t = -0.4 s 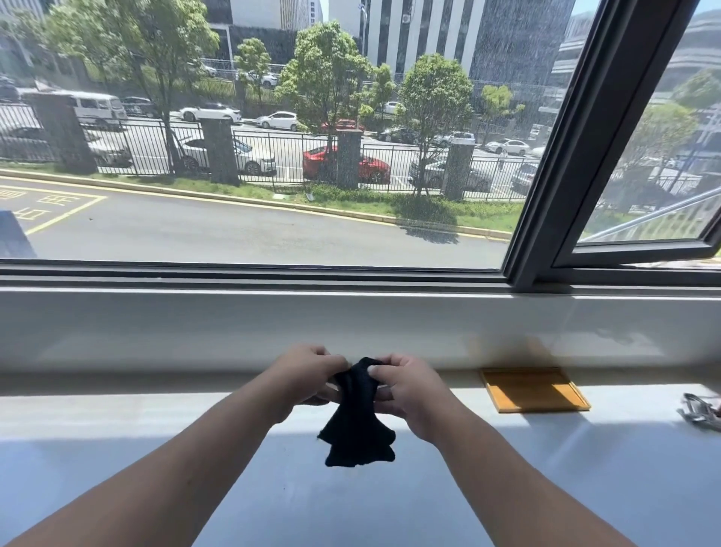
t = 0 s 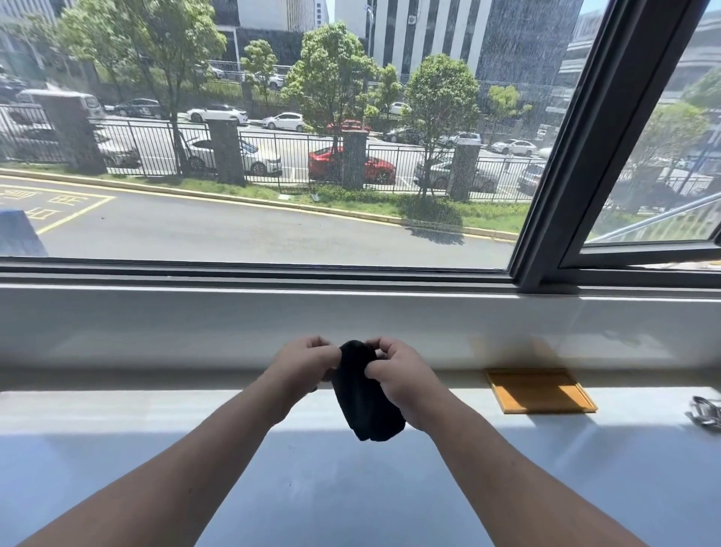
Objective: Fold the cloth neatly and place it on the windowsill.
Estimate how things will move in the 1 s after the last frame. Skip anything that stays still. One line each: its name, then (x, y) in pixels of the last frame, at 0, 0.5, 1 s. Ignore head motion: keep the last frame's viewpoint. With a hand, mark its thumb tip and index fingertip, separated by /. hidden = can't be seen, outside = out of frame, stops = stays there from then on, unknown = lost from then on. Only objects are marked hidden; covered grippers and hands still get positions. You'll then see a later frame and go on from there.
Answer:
black cloth: (365, 395) (359, 395) (347, 526)
left hand: (343, 361)/(340, 359) (344, 375)/(342, 375) (330, 516)/(317, 505)
right hand: (374, 376)/(357, 355) (379, 382)/(377, 352) (372, 517)/(372, 473)

